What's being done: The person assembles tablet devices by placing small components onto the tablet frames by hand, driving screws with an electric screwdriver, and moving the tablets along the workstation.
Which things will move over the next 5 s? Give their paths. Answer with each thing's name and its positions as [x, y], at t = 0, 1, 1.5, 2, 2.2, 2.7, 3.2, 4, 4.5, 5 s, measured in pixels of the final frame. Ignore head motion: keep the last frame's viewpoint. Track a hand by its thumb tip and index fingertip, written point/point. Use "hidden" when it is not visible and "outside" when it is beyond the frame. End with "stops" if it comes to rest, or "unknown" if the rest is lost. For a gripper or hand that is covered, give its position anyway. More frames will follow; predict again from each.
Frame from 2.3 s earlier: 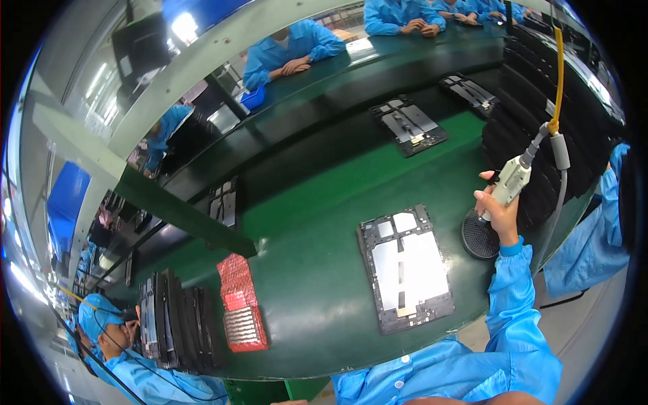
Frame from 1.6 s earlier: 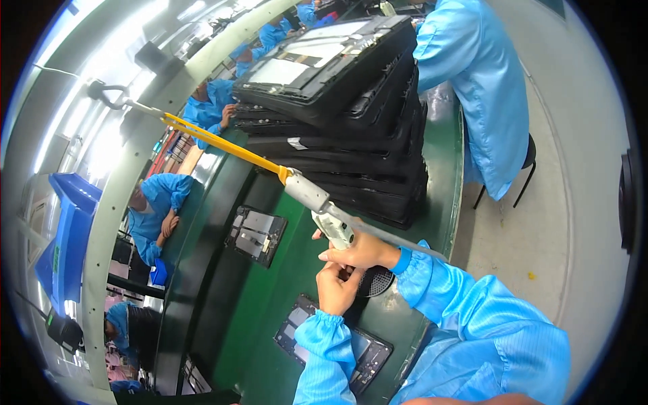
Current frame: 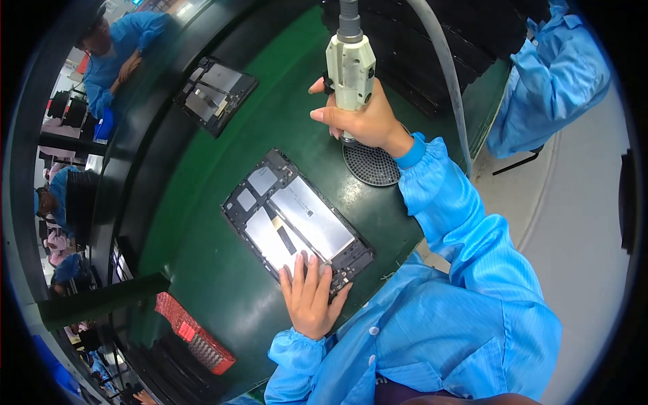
white electric screwdriver: [350, 76] [377, 101] [356, 104] [392, 70] [455, 66] [451, 95] [371, 140] [375, 143] [391, 133] [395, 141]
sheet of small circuit boards: [211, 340] [211, 340] [200, 351] [187, 363] [206, 334] [235, 285] [240, 286] [225, 285] [234, 295] [230, 284]
left hand: [345, 288]/[328, 267] [217, 325]/[202, 319] [215, 342]/[199, 348] [167, 360]/[165, 357] [184, 340]/[189, 335] [220, 282]/[215, 282] [232, 283]/[222, 271] [228, 310]/[217, 307] [231, 298]/[209, 279] [225, 278]/[217, 272]
right hand: [317, 114]/[314, 94] [355, 94]/[344, 68] [318, 141]/[318, 102] [337, 108]/[339, 53] [373, 94]/outside [354, 145]/[352, 37] [311, 183]/[307, 99] [325, 185]/[318, 106] [331, 185]/[321, 113] [331, 186]/[324, 112]

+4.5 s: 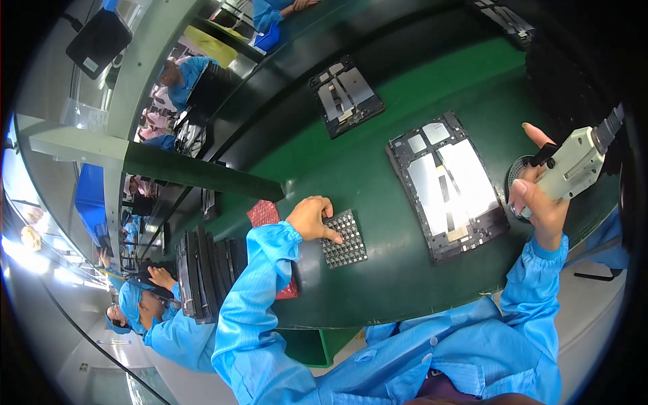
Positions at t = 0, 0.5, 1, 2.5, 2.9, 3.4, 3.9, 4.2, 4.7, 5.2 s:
white electric screwdriver: [569, 168] [570, 175] [566, 174] [506, 173] [475, 180] [455, 181] [451, 197] [433, 206] [558, 125] [537, 114]
sheet of small circuit boards: [343, 239] [351, 227] stops
left hand: [337, 240]/[326, 212] [343, 220]/[339, 211] [306, 230]/[301, 218] [422, 223]/[421, 221] [429, 220]/[426, 218] [426, 219]/[424, 210] [426, 215]/[427, 210] [418, 210]/[424, 200] [422, 226]/[413, 215] [419, 227]/[411, 214]
right hand: [520, 182]/[528, 126] [520, 183]/[529, 127] [519, 184]/[525, 130] [443, 209]/[446, 162] [418, 213]/[418, 171] [406, 214]/[406, 174] [402, 227]/[403, 200] [401, 230]/[399, 201] [521, 134]/[526, 112] [506, 130]/[509, 111]

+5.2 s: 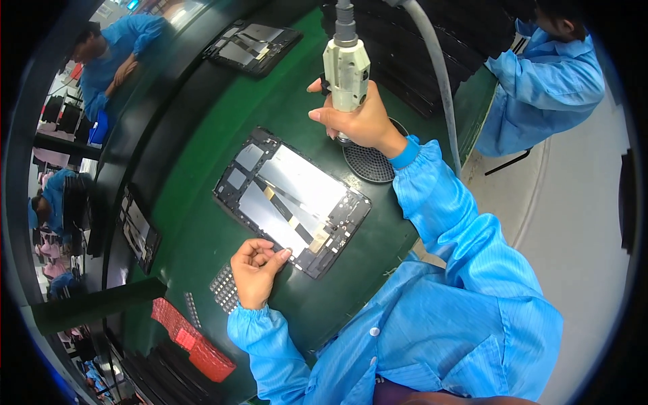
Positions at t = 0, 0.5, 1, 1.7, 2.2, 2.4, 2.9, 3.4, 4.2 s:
white electric screwdriver: [346, 77] [368, 70] [250, 187] [266, 195] [324, 172] [326, 174] [354, 158] [354, 151] [335, 108]
open black tablet frame: [292, 201] [292, 201] [292, 201] [292, 201] [145, 192] [135, 224] stops
open black tablet frame: [139, 229] [139, 229] [139, 229] [139, 229] [139, 229] [139, 229] [117, 250] [124, 199] [296, 212]
left hand: [287, 252]/[273, 245] [322, 273]/[311, 266] [335, 251]/[332, 234] [335, 248]/[330, 232] [189, 206]/[172, 201] [139, 239]/[141, 256] [131, 261]/[141, 262] [140, 238]/[141, 225] [254, 336]/[258, 325]
right hand: [315, 115]/[313, 92] [315, 115]/[314, 88] [236, 243]/[219, 211] [244, 246]/[232, 220] [289, 220]/[277, 190] [293, 220]/[279, 191] [315, 204]/[306, 173] [315, 197]/[305, 164] [312, 165]/[291, 127]

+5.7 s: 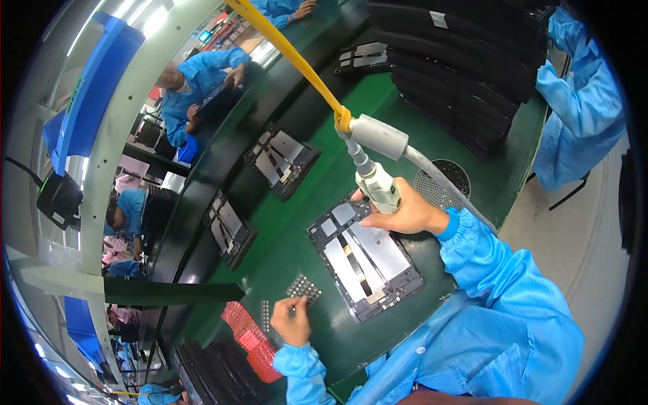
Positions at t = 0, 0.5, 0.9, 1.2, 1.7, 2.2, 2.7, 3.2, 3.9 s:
white electric screwdriver: [379, 189] [423, 133] [440, 129] [428, 133] [445, 132] [420, 179] [357, 224] [359, 221] [354, 225]
left hand: [304, 300]/[298, 301] [386, 306]/[379, 309] [402, 283]/[397, 284] [404, 276]/[398, 277] [343, 277]/[340, 272] [365, 272]/[362, 272] [381, 282]/[372, 273] stops
right hand: [364, 226]/[357, 201] [392, 179]/[387, 148] [410, 165]/[409, 140] [403, 166]/[402, 146] [408, 164]/[407, 140] [374, 224]/[368, 193] [332, 269]/[320, 240] stops

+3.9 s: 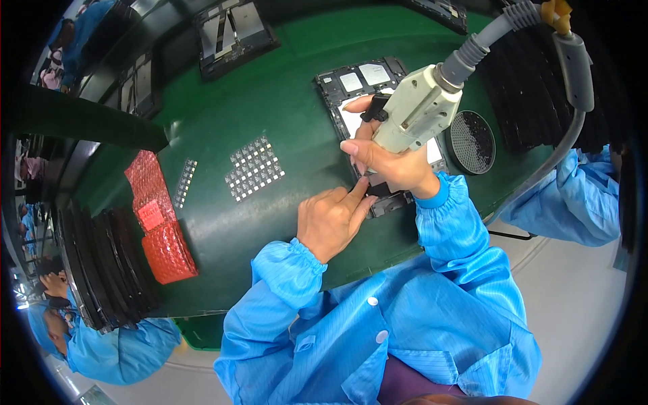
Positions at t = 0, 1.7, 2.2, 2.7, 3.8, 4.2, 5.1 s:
white electric screwdriver: [417, 109] [496, 90] [495, 87] [493, 74] [409, 131] [410, 144] [439, 131]
open black tablet frame: [377, 135] [377, 135] [377, 135] [377, 135] [377, 135] [365, 137] [216, 33]
left hand: [370, 200]/[363, 182] [340, 203]/[339, 180] [201, 214]/[199, 238] [212, 107]/[203, 140] [370, 222]/[367, 204] [378, 232]/[378, 217] [210, 77]/[188, 78]
right hand: [346, 145]/[349, 106] [461, 94]/[465, 76] [461, 90]/[468, 70] [377, 98]/[388, 57] [338, 171]/[337, 133] [337, 180]/[337, 152] [383, 154]/[385, 124]

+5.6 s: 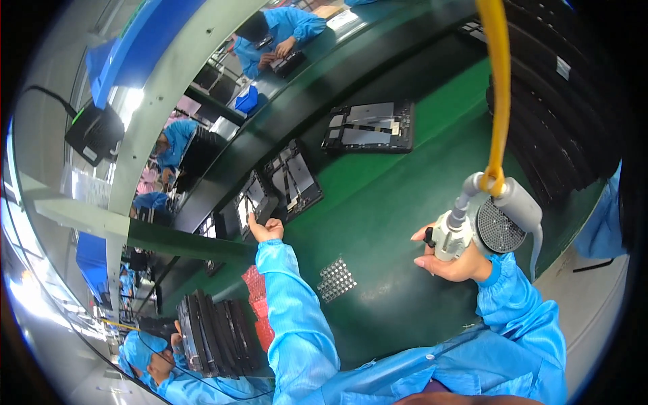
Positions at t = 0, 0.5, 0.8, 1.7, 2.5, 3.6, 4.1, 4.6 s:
white electric screwdriver: [452, 236] [455, 215] [526, 165] [524, 159] [547, 167] [490, 221] [500, 233] [490, 233]
open black tablet frame: [254, 202] [307, 183] [394, 248] [423, 251] [423, 240] [412, 249] stops
sheet of small circuit boards: [336, 279] [336, 279] [336, 279] [336, 279] [336, 279] [349, 276] [354, 283] [349, 277]
left hand: [246, 211]/[256, 215] [286, 217]/[291, 222] [394, 294]/[402, 295] [427, 318]/[430, 297] [433, 305]/[439, 285] [342, 286]/[328, 273] [340, 279]/[336, 272] [336, 272]/[331, 269]
right hand: [420, 265]/[417, 242] [426, 247]/[428, 204] [488, 195]/[492, 174] [494, 177]/[497, 158] [504, 177]/[509, 153] [435, 248]/[439, 211] [441, 262]/[447, 227] [432, 264]/[436, 227]

